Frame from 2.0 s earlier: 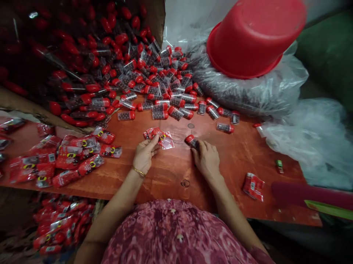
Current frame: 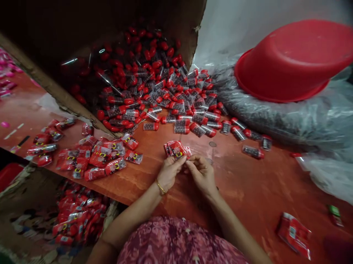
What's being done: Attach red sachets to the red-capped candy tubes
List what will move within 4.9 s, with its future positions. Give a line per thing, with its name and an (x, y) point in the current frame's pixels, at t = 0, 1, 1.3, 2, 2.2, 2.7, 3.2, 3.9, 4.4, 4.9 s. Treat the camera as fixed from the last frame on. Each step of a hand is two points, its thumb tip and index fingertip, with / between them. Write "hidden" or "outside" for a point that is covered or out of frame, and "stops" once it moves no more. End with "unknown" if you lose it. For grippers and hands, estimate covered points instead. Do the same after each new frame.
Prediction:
red-capped candy tube: (179, 152) hidden hidden (145, 161) stops
red printed sachet: (178, 150) hidden hidden (145, 161) stops
stack of red sachets: (171, 149) (171, 149) (171, 149) (178, 148) (180, 147) (175, 150) stops
red printed sachet: hidden (187, 155) (187, 155) (189, 156) (187, 151) (187, 157) (191, 159) (194, 166) (192, 165) (192, 161)
red-capped candy tube: hidden hidden hidden hidden (218, 167) (218, 167) (204, 174) (211, 183) (210, 188) (208, 179)
left hand: (189, 156)/(189, 159) (116, 155)/(131, 150) (159, 147)/(159, 144) (178, 149)/(178, 145) (184, 153)/(182, 145) (190, 163)/(184, 163) (195, 164)/(189, 165) (196, 165)/(191, 169) (196, 165)/(193, 170) (198, 169)/(194, 165)
right hand: (187, 162)/(188, 163) (182, 132)/(181, 126) (197, 152)/(194, 143) (197, 159)/(194, 155) (188, 154)/(185, 160) (197, 164)/(196, 156) (215, 179)/(221, 171) (209, 186)/(205, 184) (207, 190)/(205, 191) (208, 179)/(201, 176)

